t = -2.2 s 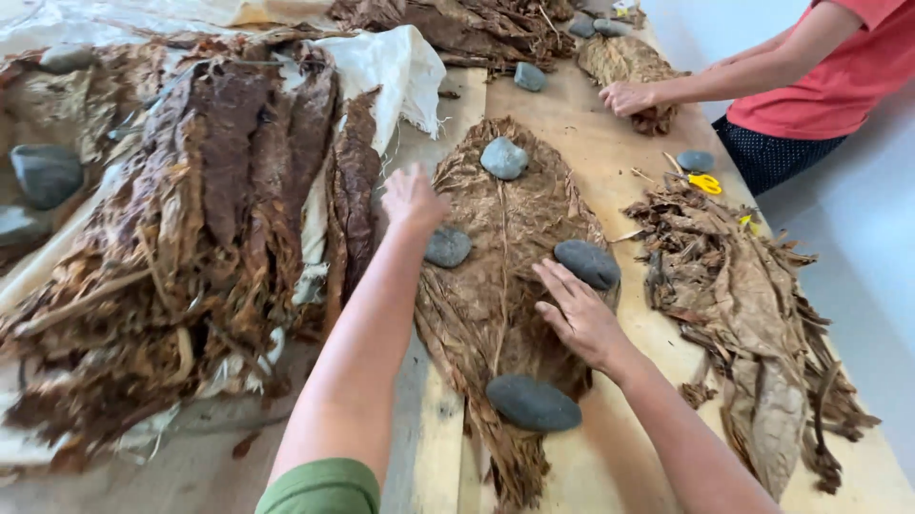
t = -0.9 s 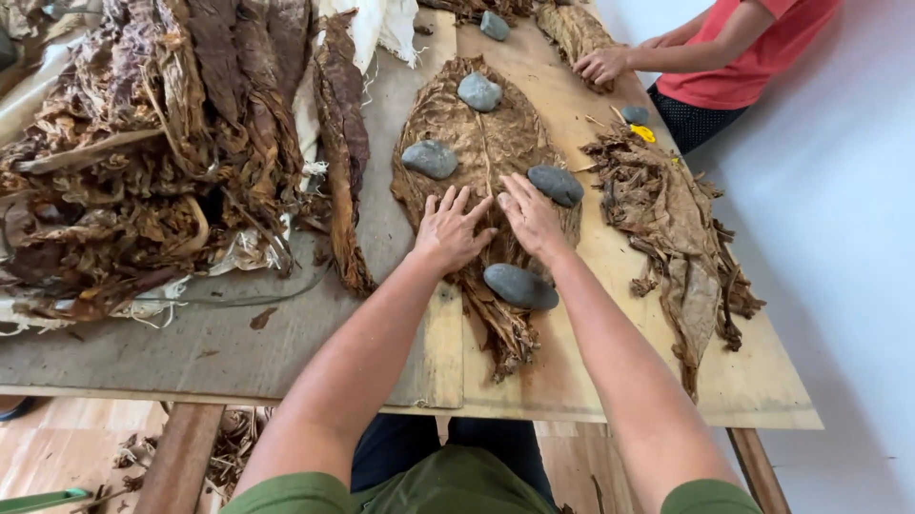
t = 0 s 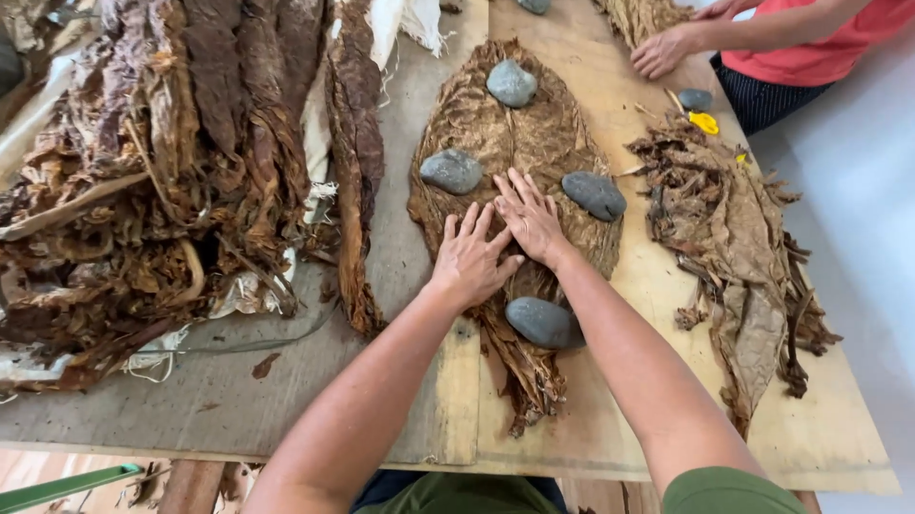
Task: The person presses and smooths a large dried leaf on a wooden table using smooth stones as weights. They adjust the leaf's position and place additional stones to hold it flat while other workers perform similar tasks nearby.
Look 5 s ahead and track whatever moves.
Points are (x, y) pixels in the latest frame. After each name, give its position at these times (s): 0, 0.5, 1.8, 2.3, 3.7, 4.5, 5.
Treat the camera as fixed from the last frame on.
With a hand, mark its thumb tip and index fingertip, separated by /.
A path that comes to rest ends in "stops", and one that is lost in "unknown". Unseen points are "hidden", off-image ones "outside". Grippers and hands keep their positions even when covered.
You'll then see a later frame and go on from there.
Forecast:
dark gray stone: (593, 194) (593, 194) (593, 194) (593, 194) (597, 190) (653, 265) (680, 269)
left hand: (521, 263)/(512, 232) (522, 256)/(519, 219) (563, 170)/(552, 133) (564, 170)/(553, 133) (576, 170)/(557, 140) (575, 179)/(556, 138) (573, 179)/(554, 142)
right hand: (494, 201)/(493, 178) (496, 154)/(507, 129) (585, 122)/(584, 128) (598, 157)/(603, 154) (603, 204)/(608, 166) (654, 268)/(666, 234) (569, 136)/(582, 128)

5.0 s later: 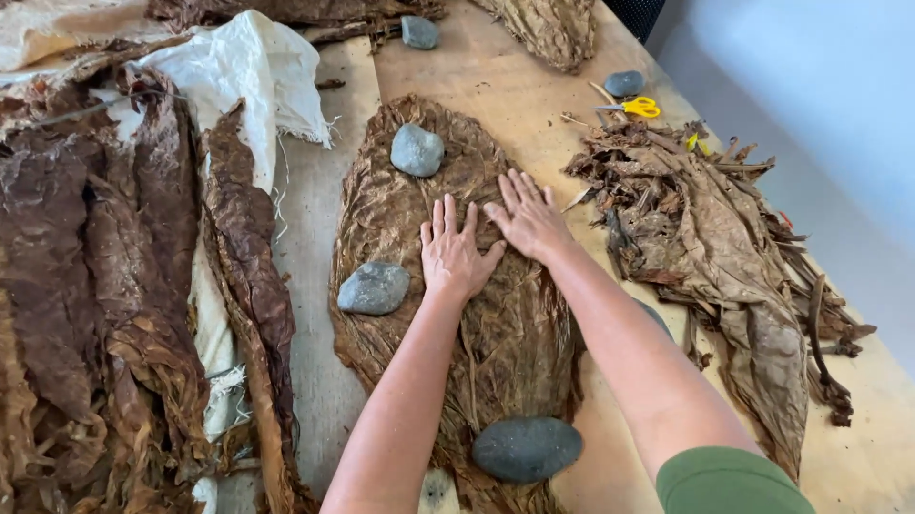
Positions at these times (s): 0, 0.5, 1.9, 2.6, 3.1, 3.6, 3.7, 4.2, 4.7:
dark gray stone: (652, 320) (652, 320) hidden (634, 336) (630, 333) (632, 339) (629, 340) stops
left hand: (504, 247)/(472, 207) (502, 244)/(471, 204) (501, 242)/(471, 202) (573, 258)/(544, 214) (598, 278)/(565, 220) (404, 232)/(358, 210) (402, 215)/(361, 209) (350, 226)/(318, 222) (327, 225)/(304, 217)
right hand: (484, 202)/(500, 179) (473, 193)/(484, 168) (482, 166)/(483, 150) (628, 372)/(635, 314) (625, 369)/(635, 315) (629, 367)/(635, 315) (625, 367)/(634, 315) (623, 364)/(631, 313) (621, 363)/(626, 313)

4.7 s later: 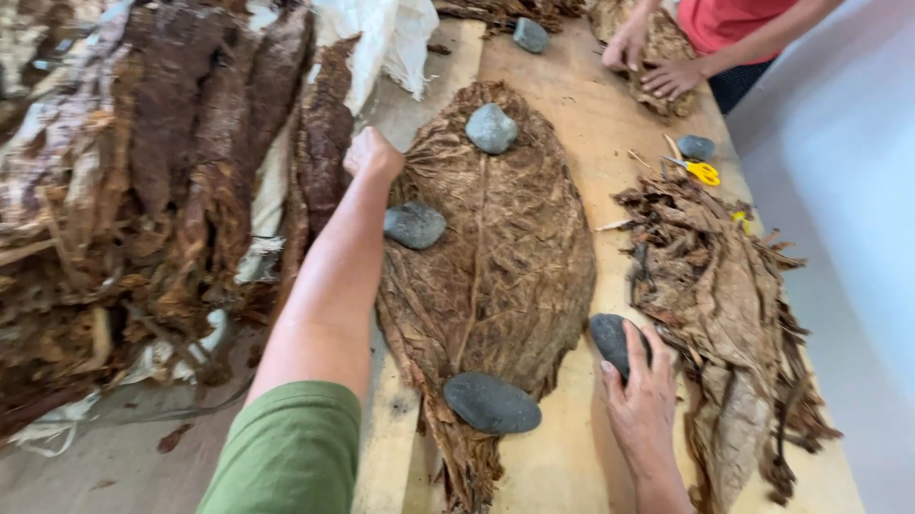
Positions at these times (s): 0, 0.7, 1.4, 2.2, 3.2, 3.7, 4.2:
dark gray stone: (616, 343) (617, 278) (564, 222) stops
dark brown tobacco leaf: (323, 157) (323, 157) (323, 157) (292, 197) (318, 222) (376, 186) (387, 179)
left hand: (393, 161)/(376, 148) (397, 181)/(390, 172) (409, 218)/(398, 203) (354, 204)/(326, 172) (313, 198)/(309, 191) (382, 175)/(361, 137) (358, 173)/(353, 181)
right hand: (606, 361)/(625, 323) (600, 300)/(634, 261) (561, 249)/(566, 209) (596, 488)/(598, 462) (610, 480)/(605, 451) (395, 167)/(413, 155) (419, 113)/(424, 111)

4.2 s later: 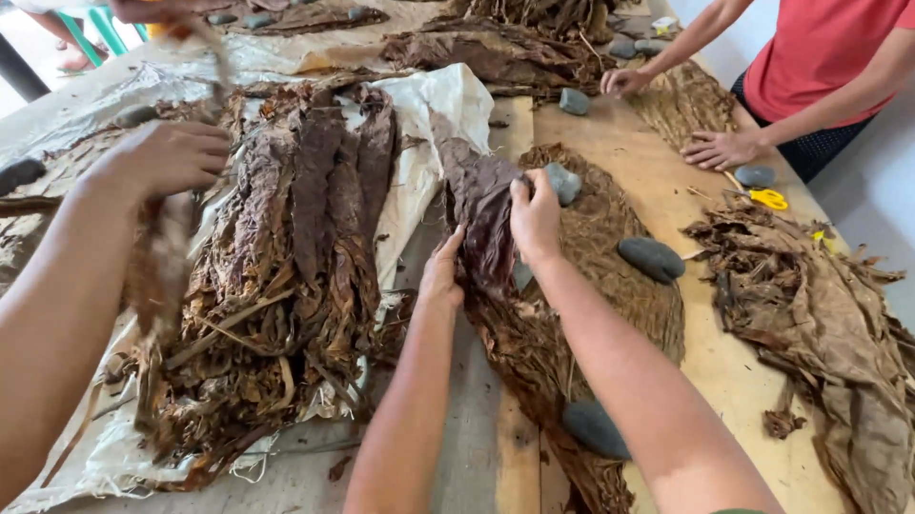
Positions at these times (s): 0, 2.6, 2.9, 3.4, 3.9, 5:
dark brown tobacco leaf: (488, 236) outside (582, 386) (594, 366) (612, 250) (638, 298)
left hand: (458, 233)/(448, 241) (538, 242)/(540, 246) (565, 235)/(596, 273) (622, 301)/(607, 293) (531, 183)/(527, 179) (525, 213)/(543, 243)
right hand: (517, 179)/(519, 177) (826, 245)/(782, 226) (628, 341)/(598, 326) (678, 328)/(684, 329) (749, 197)/(748, 199) (617, 230)/(602, 200)

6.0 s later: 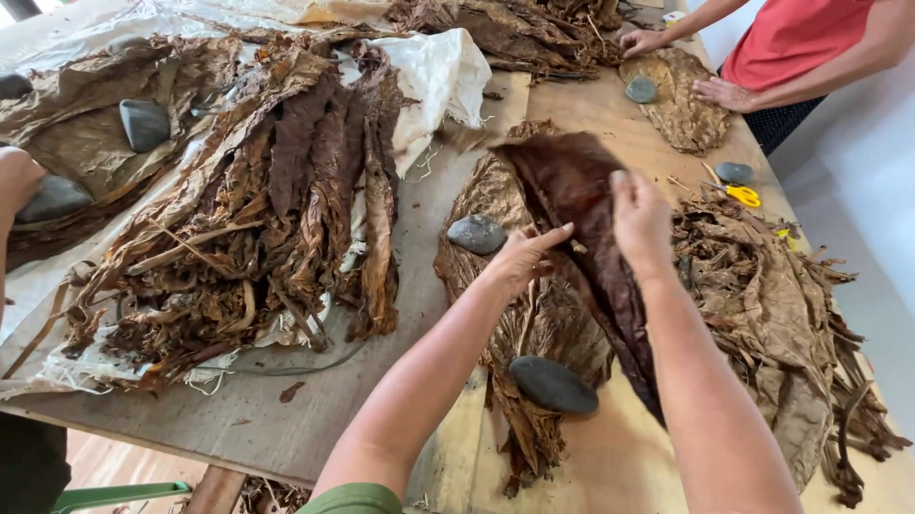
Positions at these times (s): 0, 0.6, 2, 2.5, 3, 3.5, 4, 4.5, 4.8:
dark brown tobacco leaf: (589, 236) (704, 222) (664, 120) (565, 225) (601, 150) (610, 165) (575, 267) (557, 254) (564, 300)
left hand: (572, 226)/(562, 227) (576, 229)/(576, 227) (567, 103)/(569, 69) (564, 259)/(528, 261) (626, 170)/(606, 145) (607, 218)/(591, 210) (546, 281)/(537, 268) (526, 265)/(517, 245) (517, 321)/(507, 309)
right hand: (598, 177)/(601, 172) (780, 155)/(775, 150) (810, 115)/(807, 113) (616, 230)/(623, 235) (622, 160)/(619, 147) (615, 208)/(612, 208) (606, 300)/(612, 297) (582, 285)/(589, 281) (608, 363)/(612, 347)

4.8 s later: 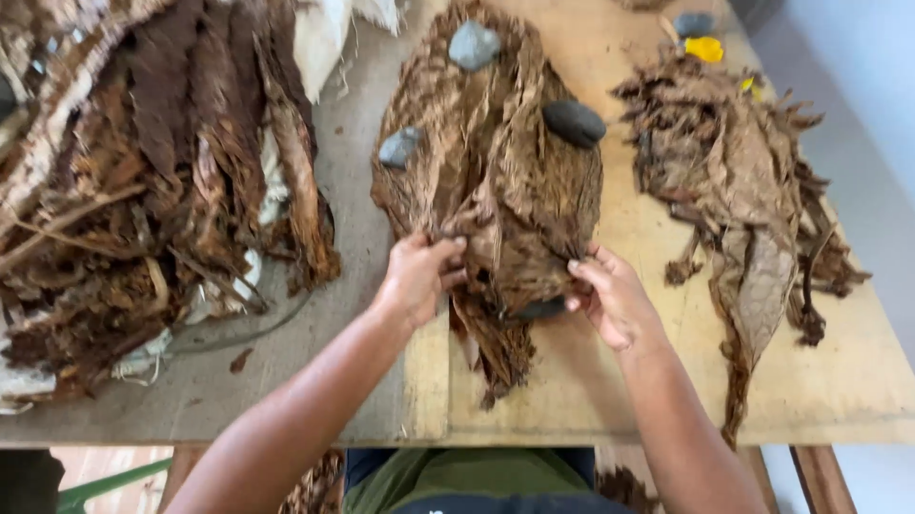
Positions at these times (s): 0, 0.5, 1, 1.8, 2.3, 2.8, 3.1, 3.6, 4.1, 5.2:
long oval dark stone: (538, 307) (538, 307) (557, 298) (639, 296) (650, 307) stops
dark brown tobacco leaf: (515, 207) (516, 198) (518, 200) (530, 192) (525, 209) (512, 205) (507, 197) (500, 179) stops
left hand: (465, 241)/(455, 230) (499, 276)/(467, 250) (506, 279)/(485, 246) (528, 255)/(511, 232) (524, 301)/(504, 268) (528, 271)/(503, 260) (473, 170)/(458, 183) (426, 208)/(413, 198) (486, 248)/(472, 256) (490, 289)/(487, 281)
right hand: (570, 265)/(573, 247) (563, 252)/(554, 249) (558, 331)/(562, 285) (627, 325)/(664, 283) (507, 373)/(519, 361) (531, 219)/(523, 220) (556, 168)/(551, 172) (586, 210)/(592, 210) (544, 251)/(545, 254) (529, 294)/(526, 289)

